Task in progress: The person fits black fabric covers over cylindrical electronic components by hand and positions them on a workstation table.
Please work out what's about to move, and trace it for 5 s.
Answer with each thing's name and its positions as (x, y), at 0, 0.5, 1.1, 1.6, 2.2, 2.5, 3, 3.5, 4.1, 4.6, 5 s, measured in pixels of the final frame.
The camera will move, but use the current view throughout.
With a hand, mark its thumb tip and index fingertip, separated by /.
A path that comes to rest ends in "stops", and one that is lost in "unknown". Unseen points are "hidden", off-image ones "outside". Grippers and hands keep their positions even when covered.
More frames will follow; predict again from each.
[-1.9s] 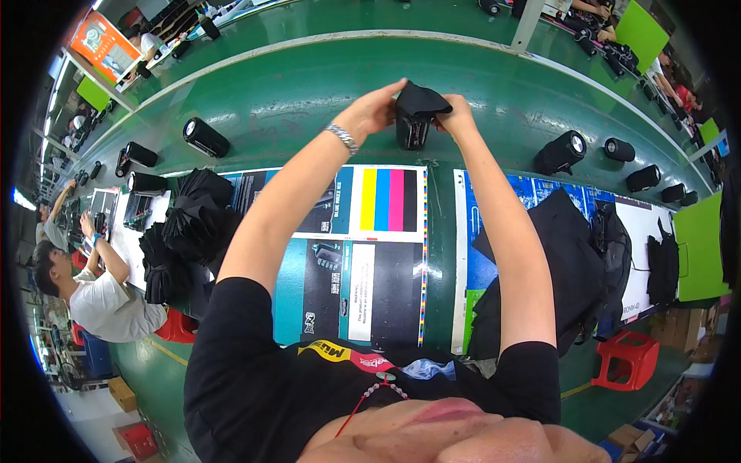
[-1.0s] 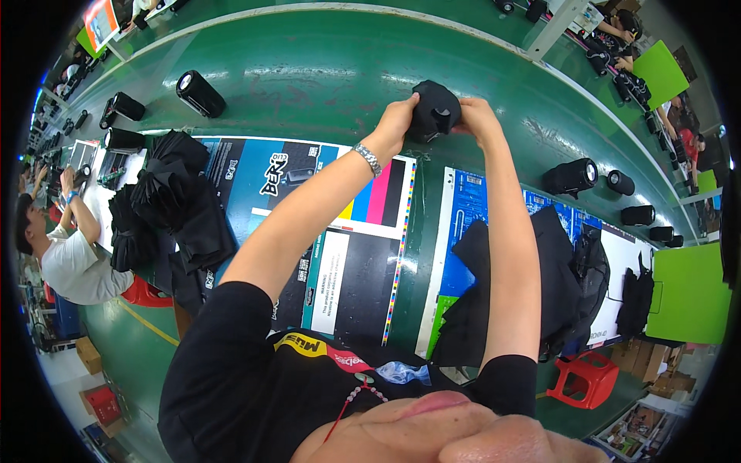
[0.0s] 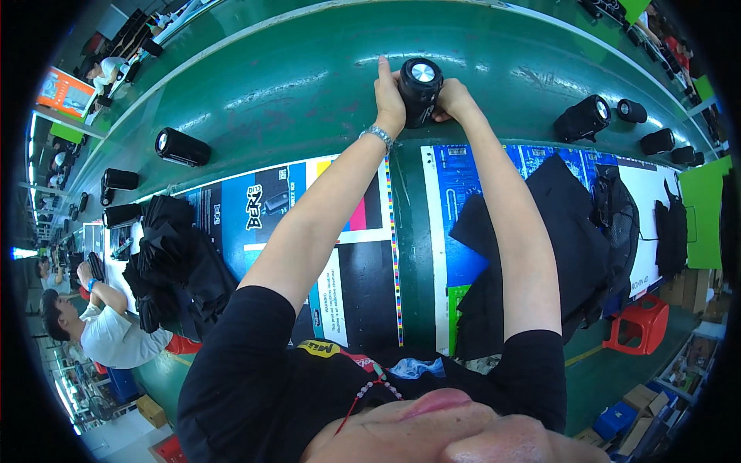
black cylindrical speaker: (419, 91) (341, 81) (317, 90) (354, 94) (396, 85) (393, 86) (403, 90) (422, 89) (328, 174) stops
black fabric cover: (418, 97) (278, 110) (118, 212) (301, 106) (396, 73) (390, 77) (387, 85) (417, 92) (327, 177) stops
loose stack of black fabric covers: (208, 278) (208, 278) (208, 278) (208, 278) (208, 278) (208, 278) (208, 278) (208, 278) (208, 278) (222, 264) (252, 263)
left hand: (374, 56)/(416, 73) (303, 55)/(365, 41) (284, 85)/(317, 75) (362, 42)/(374, 47) (391, 39)/(387, 36) (388, 39)/(382, 39) (362, 19)/(386, 26) (401, 56)/(439, 67) (329, 131)/(325, 114) (224, 272)/(204, 267) (233, 276)/(227, 259)
right hand: (429, 93)/(427, 99) (370, 91)/(377, 94) (368, 77)/(410, 49) (365, 97)/(380, 57) (392, 73)/(402, 69) (386, 73)/(398, 71) (474, 51)/(431, 51) (461, 57)/(440, 66) (521, 78)/(503, 83) (365, 124)/(357, 125) (254, 239)/(260, 219)

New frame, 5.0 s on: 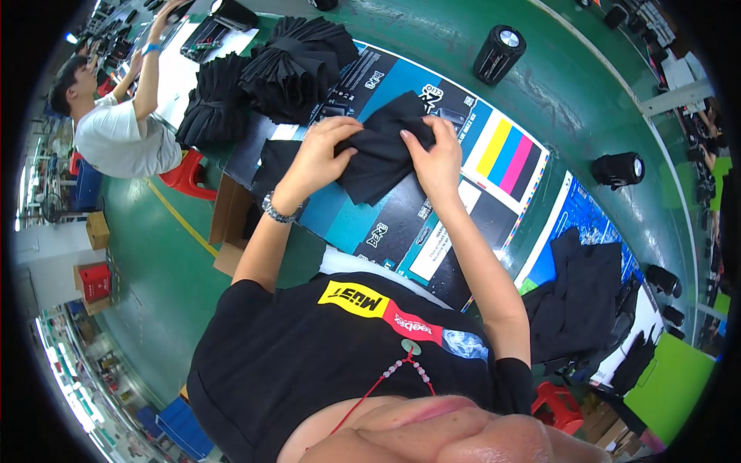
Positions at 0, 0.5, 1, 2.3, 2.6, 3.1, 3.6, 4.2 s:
black fabric cover: hidden (418, 121) (512, 146) (516, 181) (512, 176) (446, 225) (450, 226) (519, 203)
black fabric cover: hidden hidden hidden (561, 150) (550, 141) (516, 209) (515, 246) (502, 240)
loose stack of black fabric covers: (380, 150) (365, 159) (352, 144) (373, 151) (410, 113) stops
left hand: (350, 149)/(359, 129) (395, 103)/(395, 102) (492, 132)/(492, 127) (412, 81)/(409, 65) (508, 134)/(511, 123) (520, 126)/(521, 122) (464, 191)/(457, 180) (503, 185)/(505, 178)
right hand: (407, 133)/(426, 121) (457, 96)/(425, 88) (508, 150)/(514, 127) (548, 157)/(547, 150) (535, 153)/(539, 149) (545, 172)/(536, 162) (533, 208)/(527, 204) (513, 200)/(513, 181)

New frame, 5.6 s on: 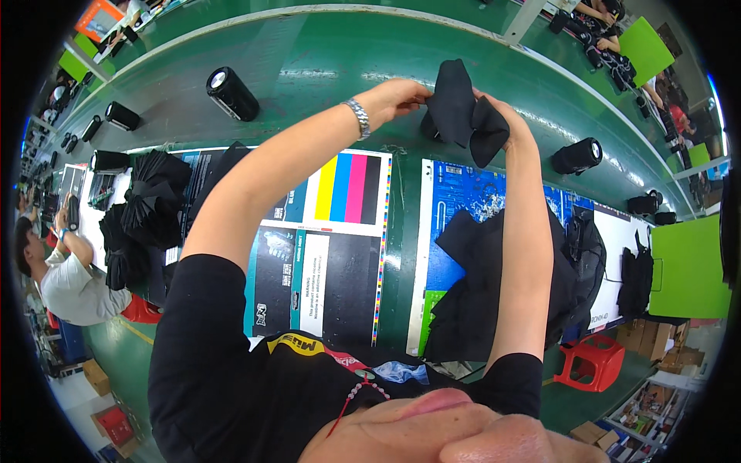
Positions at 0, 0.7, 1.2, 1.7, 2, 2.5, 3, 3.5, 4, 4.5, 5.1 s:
black cylindrical speaker: (438, 125) (463, 114) (474, 119) (432, 80) (440, 95) (427, 103) (430, 105) (433, 104) (451, 106) (460, 105) (476, 110)
black fabric cover: (452, 102) (461, 117) (471, 123) (425, 78) (438, 94) (430, 95) (432, 108) (443, 90) (455, 98) (459, 109) (475, 115)
black fabric cover: (489, 132) (486, 144) (488, 154) (451, 171) (437, 141) (424, 149) (446, 154) (445, 142) (494, 128) hidden hidden
left hand: (431, 90)/(430, 96) (447, 91)/(441, 102) (456, 92)/(452, 86) (399, 54)/(412, 65) (390, 73)/(389, 74) (430, 74)/(419, 74) (453, 81)/(441, 75) (458, 80)/(445, 74) (441, 36)/(457, 56) (444, 66)/(460, 82) (462, 65)/(487, 88)
right hand: (477, 93)/(469, 97) (480, 113)/(474, 114) (482, 124)/(482, 126) (463, 106)/(443, 124) (428, 98)/(446, 88) (411, 112)/(445, 93) (417, 115)/(438, 103) (421, 104)/(447, 95) (498, 84)/(488, 94) (485, 97)/(470, 94) (499, 97)/(481, 90)

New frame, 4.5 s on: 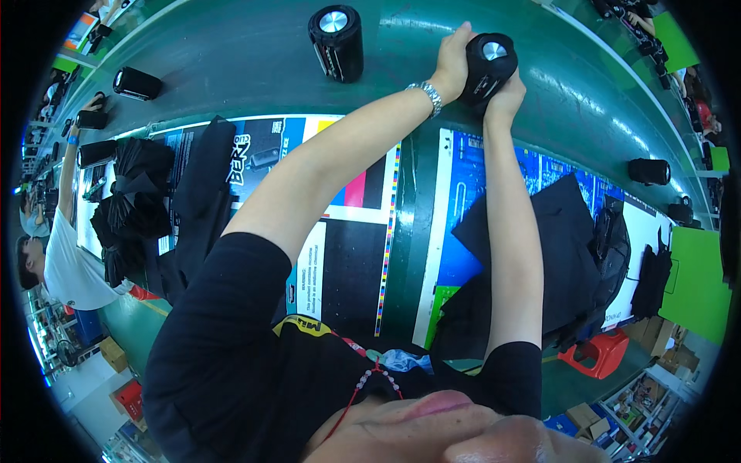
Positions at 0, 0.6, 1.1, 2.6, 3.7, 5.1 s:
black cylindrical speaker: (486, 67) (506, 77) (651, 171) stops
black cylindrical speaker: (336, 43) (336, 43) (336, 43) (336, 43) (336, 43) (444, 90)
black fabric cover: (485, 72) (503, 83) (648, 170) stops
black fabric cover: hidden hidden (557, 140) (358, 169) (461, 118) (450, 74)
left hand: (465, 19)/(485, 39) (488, 20)/(518, 50) (494, 42)/(494, 56) (361, 168)/(360, 151) (423, 80)/(432, 91) (464, 34)/(471, 52)
right hand: (514, 59)/(496, 54) (530, 62)/(509, 50) (602, 111)/(577, 101) (377, 166)/(378, 152) (520, 92)/(512, 86) (467, 66)/(468, 77)

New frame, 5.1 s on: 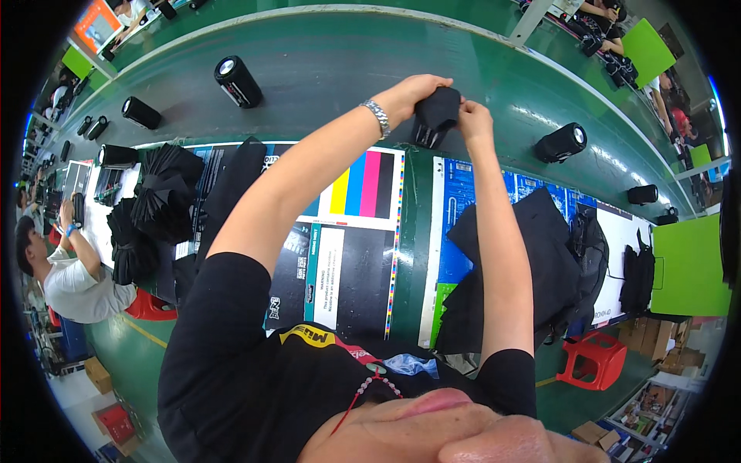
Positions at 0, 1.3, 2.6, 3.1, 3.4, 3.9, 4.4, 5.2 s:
black cylindrical speaker: (433, 124) (448, 115) (455, 118) (463, 115) (470, 115) (486, 118) (486, 127) (541, 150)
black fabric cover: (438, 110) (448, 120) (457, 116) (483, 102) (490, 100) (489, 116) (482, 131) (545, 152)
black fabric cover: (239, 174) (239, 174) (239, 174) (239, 174) (239, 174) (239, 174) (239, 174) (265, 161)
left hand: (447, 76)/(454, 91) (421, 59)/(454, 82) (453, 94)/(446, 102) (462, 81)/(457, 77) (463, 86)/(463, 81) (465, 68)/(492, 84) (474, 97)/(475, 103) (255, 167)/(254, 155)
right hand: (451, 103)/(452, 113) (480, 109)/(460, 94) (446, 107)/(472, 98) (450, 97)/(465, 96) (465, 92)/(471, 91) (523, 87)/(489, 86) (515, 112)/(504, 107) (333, 166)/(329, 161)

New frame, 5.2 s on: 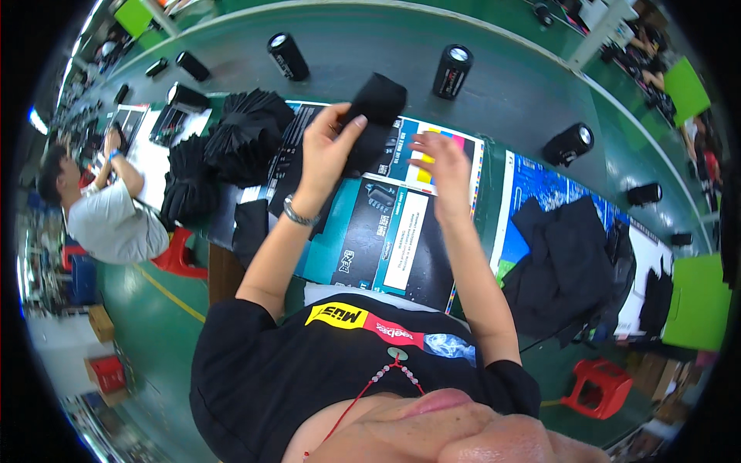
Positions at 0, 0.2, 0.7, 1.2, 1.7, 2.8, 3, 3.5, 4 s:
black cylindrical speaker: (453, 71) (453, 71) (453, 71) (453, 71) (453, 71) (509, 94) (509, 96) (524, 99) (513, 78)
black fabric cover: (373, 119) (429, 153) (433, 173) (450, 144) (492, 80) (499, 102) (498, 103) (507, 107) (492, 80)
left hand: (363, 122)/(362, 113) (398, 158)/(405, 144) (421, 147)/(428, 147) (420, 122)/(426, 116) (479, 65)/(477, 69) (490, 82)/(485, 88) (488, 91)/(481, 88) (514, 71)/(515, 71) (439, 69)/(450, 72)
right hand: (435, 137)/(428, 134) (422, 150)/(415, 137) (420, 170)/(430, 139) (481, 145)/(481, 138) (520, 82)/(520, 83) (517, 103)/(513, 109) (517, 113)/(514, 117) (522, 117)/(522, 117) (505, 85)/(509, 79)

